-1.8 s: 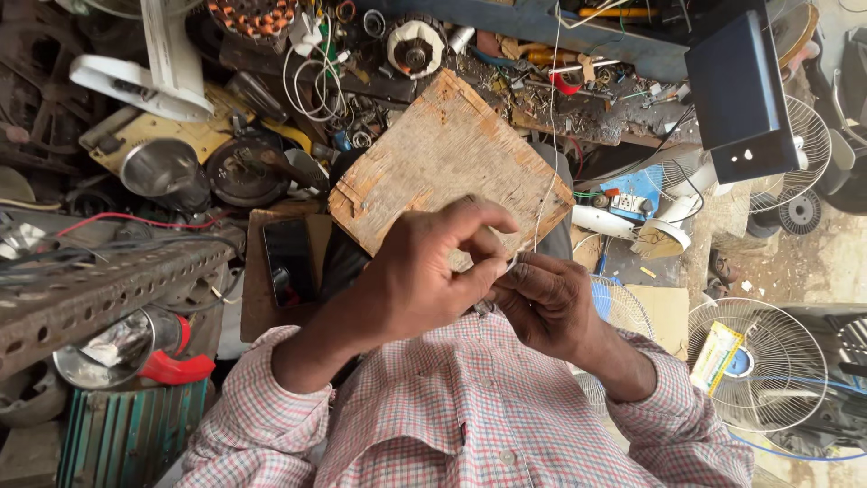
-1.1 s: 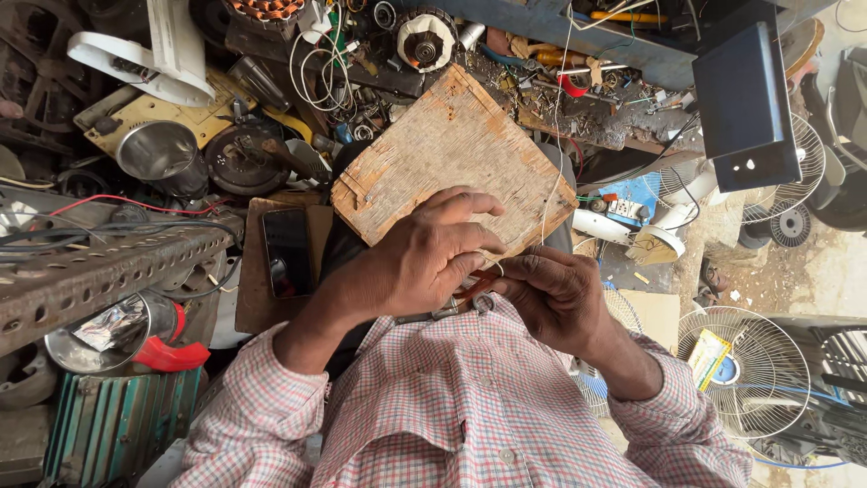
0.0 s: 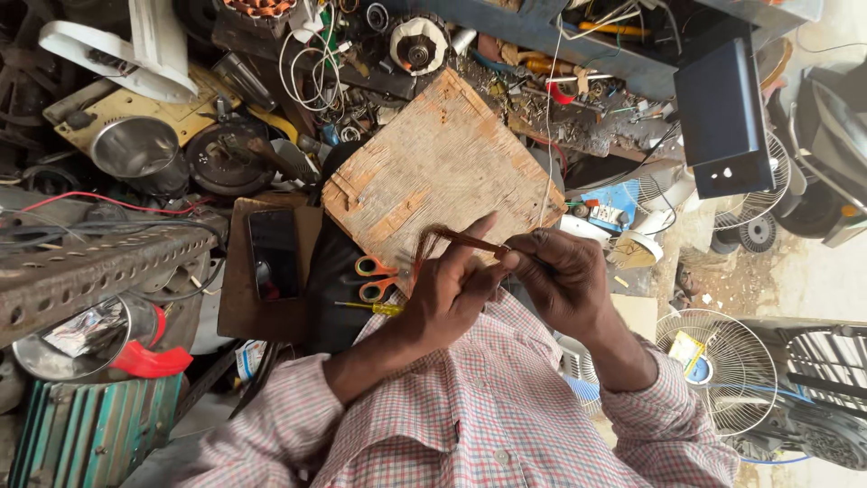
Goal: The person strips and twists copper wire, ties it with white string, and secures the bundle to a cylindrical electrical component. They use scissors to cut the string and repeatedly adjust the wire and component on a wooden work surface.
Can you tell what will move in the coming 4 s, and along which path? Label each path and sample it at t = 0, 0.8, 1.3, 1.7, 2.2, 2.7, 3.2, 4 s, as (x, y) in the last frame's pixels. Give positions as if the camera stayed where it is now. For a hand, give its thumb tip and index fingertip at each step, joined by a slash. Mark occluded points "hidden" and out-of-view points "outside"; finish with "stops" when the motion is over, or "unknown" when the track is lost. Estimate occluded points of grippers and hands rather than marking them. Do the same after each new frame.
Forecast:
copper wire coil: (450, 255) (506, 272) (504, 256) (503, 243) (522, 249) hidden hidden (522, 259)
white string: (550, 176) (580, 166) (609, 147) (618, 144) (616, 147) (632, 154) (658, 163) (604, 174)
left hand: (497, 271)/(494, 239) (516, 240)/(513, 228) (542, 248)/(548, 230) (524, 229)/(505, 191) (525, 234)/(515, 213) (528, 260)/(536, 252) (538, 266)/(535, 252) (530, 272)/(526, 240)
right hand: (509, 255)/(506, 251) (549, 264)/(550, 224) (543, 241)/(525, 247) (550, 233)/(530, 239) (546, 247)/(535, 244) (553, 256)/(552, 252) (561, 271)/(570, 260) (533, 256)/(517, 256)

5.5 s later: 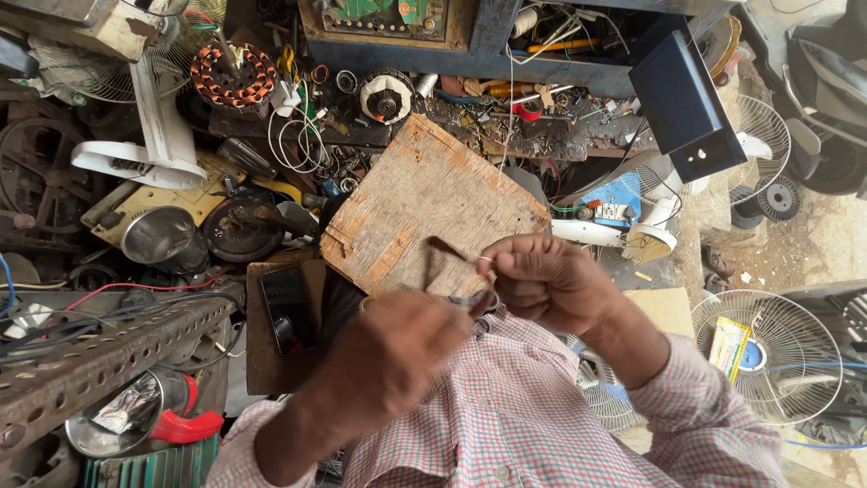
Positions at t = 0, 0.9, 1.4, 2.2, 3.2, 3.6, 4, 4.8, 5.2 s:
copper wire coil: (458, 268) (444, 309) (448, 263) (447, 267) (455, 300) (454, 302) (454, 303) (473, 298) (438, 311)
white string: (503, 165) (497, 194) (494, 188) (508, 190) (513, 192) (515, 192) (528, 207) (494, 212) (456, 221)
left hand: (457, 323)/(458, 318) (448, 266)/(442, 264) (454, 283)/(442, 251) (457, 274)/(442, 259) (446, 281)/(442, 276) (463, 314)/(474, 291) (467, 322)/(456, 277) (422, 316)/(427, 311) (375, 334)/(381, 319)
right hand: (509, 261)/(490, 270) (474, 307)/(463, 304) (478, 276)/(471, 272) (478, 281)/(473, 271) (479, 281)/(471, 283) (478, 280)/(482, 309) (477, 300)/(470, 313) (513, 257)/(534, 226) (506, 329)/(506, 315)

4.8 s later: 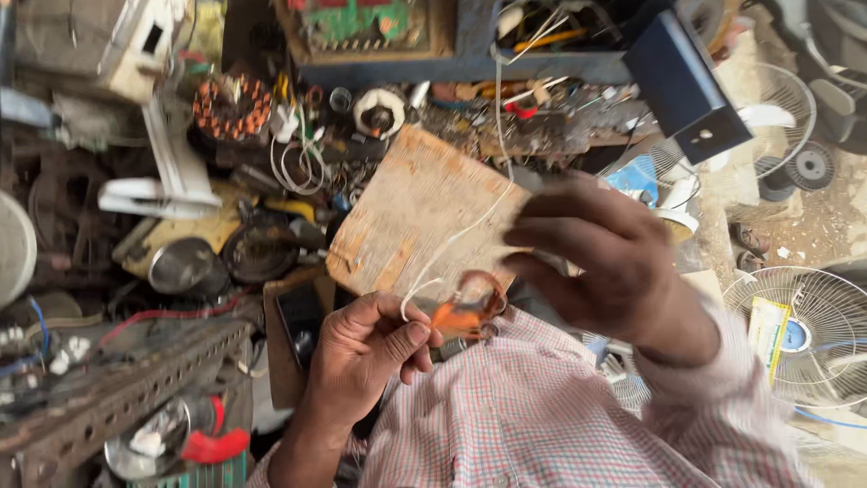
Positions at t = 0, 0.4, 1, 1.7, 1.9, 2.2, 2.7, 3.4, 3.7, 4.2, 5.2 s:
copper wire coil: (467, 305) (430, 322) (394, 290) (387, 300) (340, 279) (357, 286) (398, 278) (408, 294) (421, 286) (459, 278) (489, 295)
white string: (481, 220) (444, 232) (401, 222) (415, 222) (378, 216) (385, 212) (428, 185) (428, 195) (431, 190) (450, 186) (466, 190)
orange-handled scissors: (384, 326) (384, 326) (384, 326) (384, 326) (468, 330) (465, 320) (462, 310) (479, 326) (502, 315) (526, 373) (518, 343)
grey-handled scissors: (481, 318) (481, 318) (481, 318) (482, 294) (505, 276) (509, 282) stops
left hand: (419, 326)/(423, 321) (371, 349)/(376, 335) (311, 308)/(320, 301) (307, 275)/(320, 271) (247, 288)/(262, 285) (261, 283)/(273, 278) (354, 265)/(362, 257) (369, 272)/(379, 261) (391, 263)/(395, 253) (440, 279)/(442, 272) (467, 286)/(463, 276)
right hand: (494, 265)/(510, 234) (514, 330)/(513, 316) (434, 319)/(417, 298) (464, 344)/(455, 335) (495, 325)/(479, 307) (466, 337)/(462, 318) (456, 322)/(473, 300) (474, 343)/(482, 305) (504, 333)/(504, 291) (569, 424)/(494, 369) (563, 386)/(488, 338)

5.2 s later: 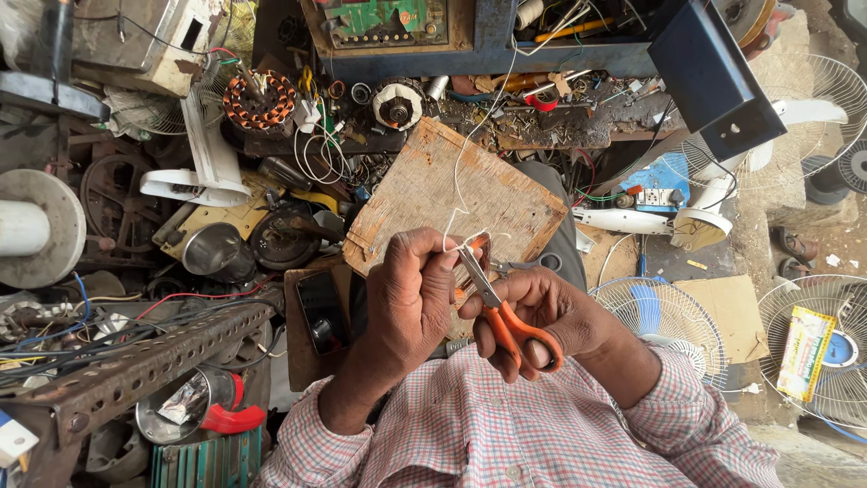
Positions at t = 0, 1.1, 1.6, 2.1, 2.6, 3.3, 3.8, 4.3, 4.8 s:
copper wire coil: (471, 264) (479, 305) (454, 321) (364, 265) (391, 285) (420, 257) (429, 247) (446, 266) (484, 300)
white string: (458, 165) (471, 184) (493, 193) stops
orange-handled scissors: (501, 314) (471, 325) (527, 375) (497, 297) (507, 320) stops
left hand: (449, 255)/(447, 246) (473, 309)/(479, 299) (432, 281)/(432, 233) (304, 261)/(303, 206) (309, 251)/(322, 210) (274, 192)/(278, 160) (271, 236)/(284, 206) (323, 264)/(334, 224) (377, 294)/(382, 237)
right hand: (540, 356)/(471, 308) (510, 388)/(464, 332) (588, 438)/(523, 390) (531, 335)/(526, 323) (511, 300)/(508, 263) (526, 248)/(515, 255) (585, 206)/(566, 224) (592, 213)/(576, 230) (624, 282)/(600, 287)

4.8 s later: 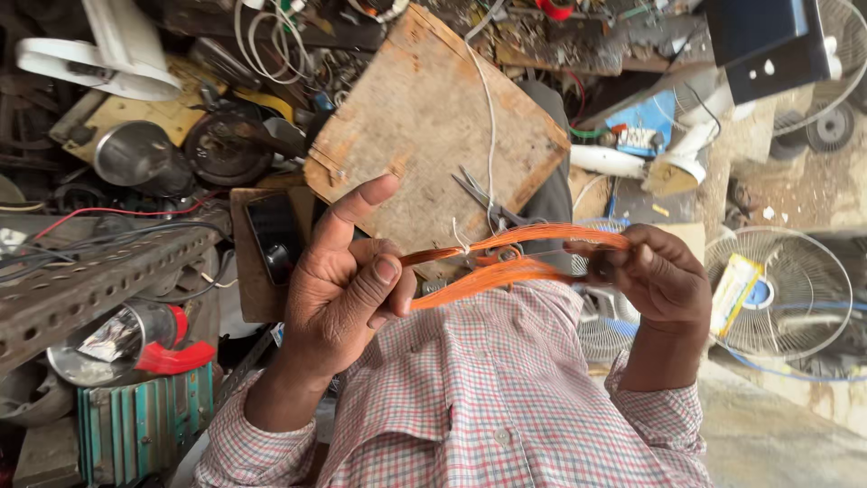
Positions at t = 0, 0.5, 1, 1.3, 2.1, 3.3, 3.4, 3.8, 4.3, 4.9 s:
copper wire coil: (501, 264) (525, 293) (512, 297) (514, 283) (513, 266) (519, 263) (517, 264) (512, 263) (524, 260) (523, 260)
left hand: (388, 261)/(388, 183) (469, 277)/(470, 217) (441, 269)/(444, 211) (462, 269)/(463, 212) (482, 246)/(477, 195) (487, 244)/(474, 193) (487, 248)/(475, 194) (482, 247)/(465, 193) (486, 245)/(471, 191) (497, 250)/(475, 194)
right hand: (647, 249)/(620, 251) (523, 313)/(542, 240) (555, 304)/(541, 269) (526, 273)/(526, 253) (519, 246)/(536, 230) (524, 250)/(536, 233) (525, 254)/(537, 237) (527, 257)/(537, 246) (540, 259)/(550, 244) (533, 252)/(548, 247)

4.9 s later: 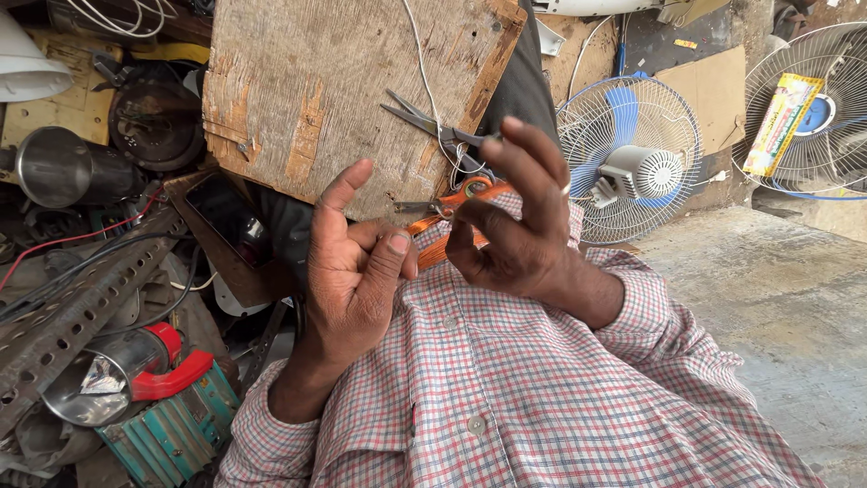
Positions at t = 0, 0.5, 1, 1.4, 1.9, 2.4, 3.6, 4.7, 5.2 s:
copper wire coil: (440, 233) (468, 228) (470, 244) (446, 247) (425, 232) (428, 237) (427, 240) (402, 225) (393, 197)
left hand: (399, 236)/(362, 165) (395, 244)/(364, 180) (369, 227)/(341, 173) (386, 244)/(363, 179) (384, 232)/(354, 166) (379, 237)/(349, 171) (377, 229)/(356, 168) (283, 212)/(186, 161) (408, 209)/(352, 156)
right hand: (455, 215)/(468, 208) (465, 241)/(484, 225) (453, 276)/(461, 254) (474, 236)/(471, 219) (440, 215)/(443, 198) (453, 226)/(452, 207) (450, 238)/(459, 235) (429, 219)/(415, 218) (424, 212)/(414, 212)

